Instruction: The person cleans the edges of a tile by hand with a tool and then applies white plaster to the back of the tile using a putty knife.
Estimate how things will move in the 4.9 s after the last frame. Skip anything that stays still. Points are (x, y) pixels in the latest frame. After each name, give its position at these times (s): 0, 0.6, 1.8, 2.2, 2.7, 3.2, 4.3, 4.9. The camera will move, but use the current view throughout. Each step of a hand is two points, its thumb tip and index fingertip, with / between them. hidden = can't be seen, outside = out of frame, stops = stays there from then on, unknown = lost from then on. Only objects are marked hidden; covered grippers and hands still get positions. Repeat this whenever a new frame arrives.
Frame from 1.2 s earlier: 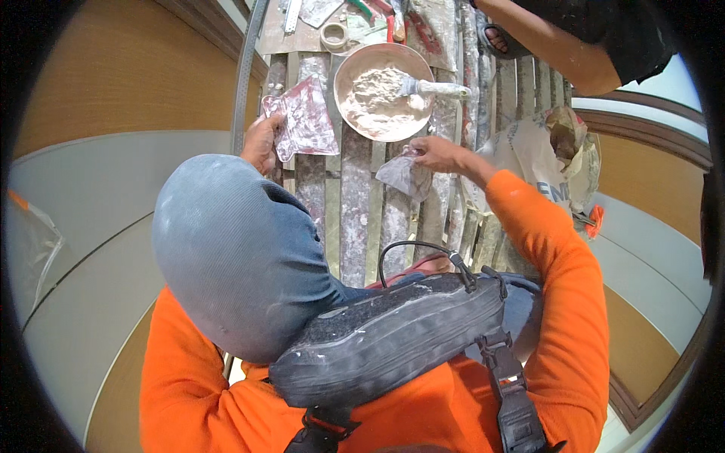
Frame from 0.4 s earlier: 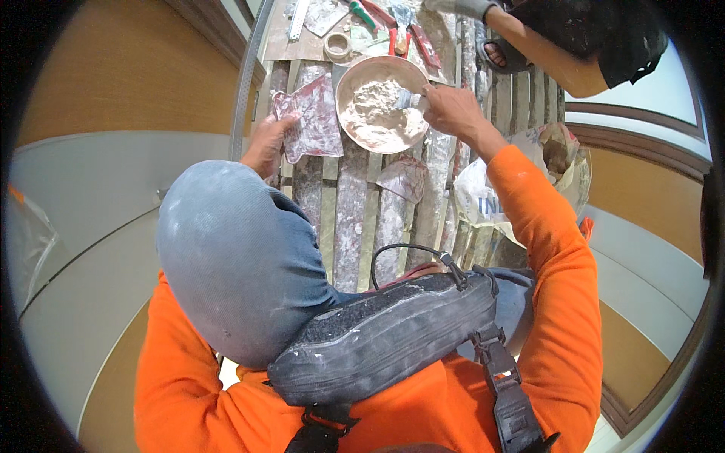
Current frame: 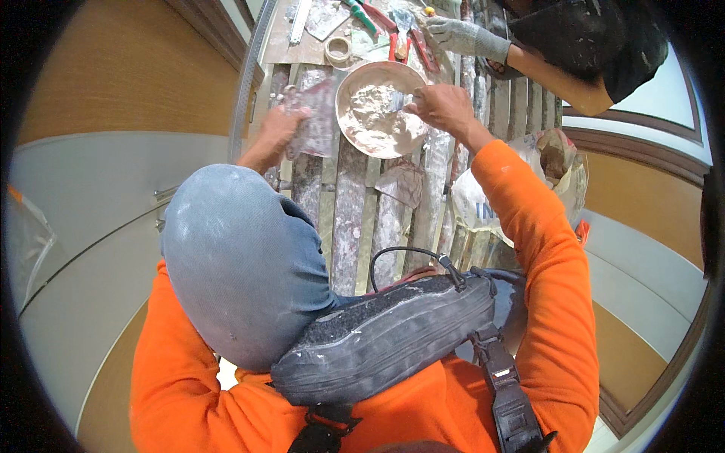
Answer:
large pink-stained square tile: (307, 119) (320, 116) (363, 102) (356, 100) (301, 110) (313, 143) (304, 131) (342, 111)
plaster-covered putty knife: (408, 103) (391, 104) (414, 101) (408, 111) (413, 110) (384, 103) (415, 88) (395, 103)
left hand: (305, 111)/(304, 114) (319, 107)/(317, 115) (338, 82)/(358, 83) (327, 81)/(349, 82) (281, 101)/(298, 96) (300, 134)/(309, 135) (290, 118)/(304, 118) (315, 88)/(339, 87)
right hand: (408, 110)/(424, 102) (390, 110)/(409, 104) (426, 114)/(430, 94) (425, 120)/(424, 108) (422, 123)/(426, 110) (398, 112)/(401, 113) (419, 98)/(420, 83) (421, 128)/(407, 99)

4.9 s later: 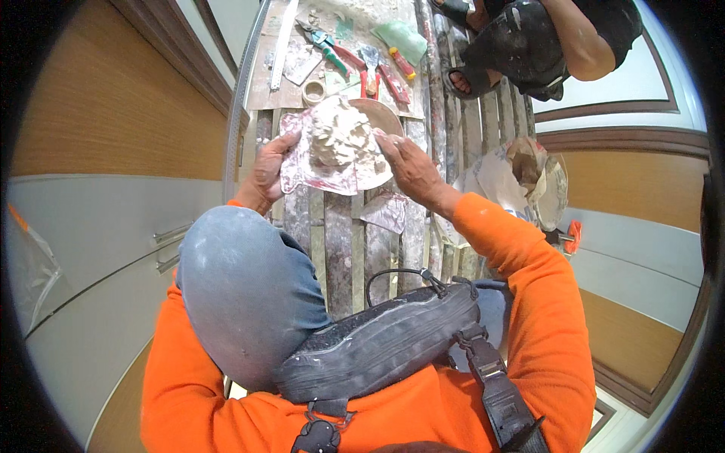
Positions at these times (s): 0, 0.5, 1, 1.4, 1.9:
large pink-stained square tile: (321, 151) (311, 150) (285, 149) (268, 146) (266, 118)
plaster-covered putty knife: (369, 137) (363, 128) (411, 142) (374, 134) (378, 142)
left hand: (294, 132)/(316, 128) (290, 125)/(312, 122) (260, 132)/(282, 128) (236, 134)/(263, 123) (233, 101)/(260, 93)
right hand: (393, 157)/(376, 133) (375, 132)/(360, 137) (412, 141)/(417, 139) (389, 148)/(391, 138) (395, 222)/(392, 205)

